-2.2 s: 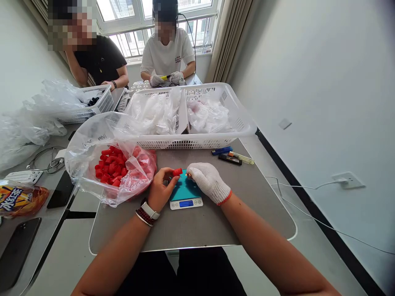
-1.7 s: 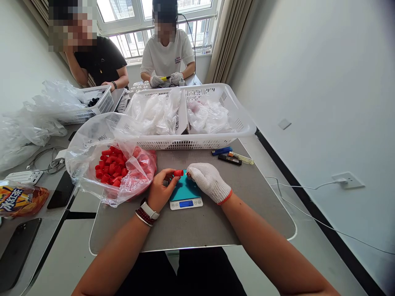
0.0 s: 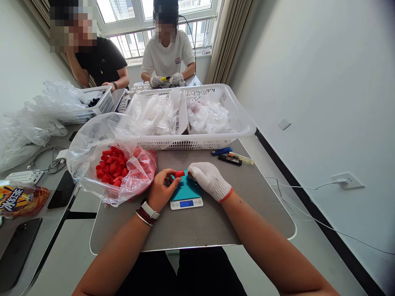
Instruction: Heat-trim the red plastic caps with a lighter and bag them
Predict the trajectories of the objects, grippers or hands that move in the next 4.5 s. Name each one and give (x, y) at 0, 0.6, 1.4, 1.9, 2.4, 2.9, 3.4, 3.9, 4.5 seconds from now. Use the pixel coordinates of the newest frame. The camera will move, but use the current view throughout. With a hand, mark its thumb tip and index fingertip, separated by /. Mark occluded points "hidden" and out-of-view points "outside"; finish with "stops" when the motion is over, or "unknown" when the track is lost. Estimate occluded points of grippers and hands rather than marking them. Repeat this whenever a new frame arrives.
clear lighter with green top: (190, 174) (191, 175) (190, 172) (191, 174) (190, 175) (191, 174) (192, 171) (191, 174) (197, 169)
right hand: (191, 168)/(195, 179) (190, 167)/(195, 178) (191, 164)/(194, 175) (191, 166)/(194, 177) (188, 168)/(195, 178) (189, 166)/(196, 177) (192, 163)/(196, 175) (191, 166)/(195, 178) (197, 160)/(192, 169)

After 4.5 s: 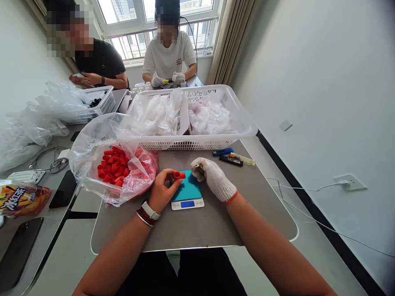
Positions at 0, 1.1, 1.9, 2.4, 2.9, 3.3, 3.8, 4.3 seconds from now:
clear lighter with green top: (198, 169) (193, 173) (192, 175) (191, 175) (191, 174) (192, 173) (194, 165) (196, 163)
right hand: (199, 161)/(193, 169) (194, 165)/(193, 175) (193, 170)/(194, 180) (192, 169)/(194, 179) (192, 168)/(196, 178) (193, 166)/(195, 177) (195, 161)/(194, 166) (199, 159)/(196, 157)

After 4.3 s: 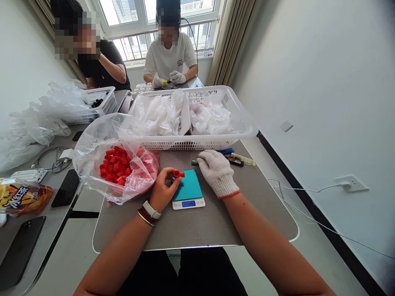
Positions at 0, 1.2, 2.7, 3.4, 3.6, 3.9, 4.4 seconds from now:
left hand: (182, 176)/(177, 172) (182, 178)/(177, 174) (180, 176)/(176, 181) (178, 174)/(178, 184) (182, 176)/(182, 177) (179, 175)/(177, 186) (183, 177)/(185, 175)
right hand: (200, 159)/(197, 157) (184, 178)/(182, 180) (183, 180)/(183, 185) (183, 179)/(179, 180) (183, 178)/(183, 182) (183, 178)/(181, 180) (184, 177)/(185, 184)

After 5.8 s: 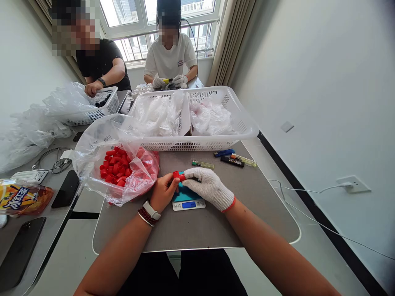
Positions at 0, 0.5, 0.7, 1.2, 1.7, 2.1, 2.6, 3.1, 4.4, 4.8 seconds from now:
left hand: (180, 177)/(177, 189) (181, 177)/(181, 177) (181, 178)/(181, 175) (182, 178)/(181, 176) (179, 176)/(177, 188) (181, 177)/(182, 180) (178, 176)/(175, 188) (175, 174)/(175, 188) (184, 181)/(184, 178) (177, 178)/(176, 191)

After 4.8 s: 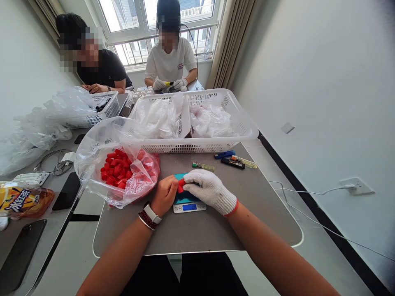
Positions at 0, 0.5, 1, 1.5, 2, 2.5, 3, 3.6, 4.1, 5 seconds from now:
red plastic cap: (181, 185) (181, 179) (182, 180) (182, 182) (181, 183) (182, 185) (181, 180) (178, 177) (179, 177) (180, 180)
left hand: (178, 180)/(176, 193) (183, 181)/(183, 180) (184, 183)/(183, 188) (181, 182)/(182, 188) (179, 180)/(180, 188) (181, 180)/(179, 191) (183, 182)/(182, 183) (179, 177)/(178, 180) (181, 178)/(181, 180) (181, 180)/(177, 191)

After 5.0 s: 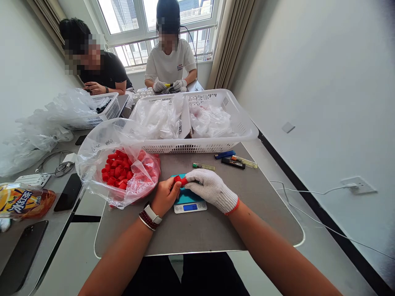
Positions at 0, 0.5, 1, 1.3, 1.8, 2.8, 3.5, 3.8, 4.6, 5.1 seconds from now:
left hand: (182, 180)/(178, 191) (183, 182)/(181, 185) (182, 180)/(181, 185) (181, 181)/(184, 178) (183, 182)/(181, 186) (180, 180)/(179, 187) (184, 184)/(188, 174) (184, 184)/(186, 177) stops

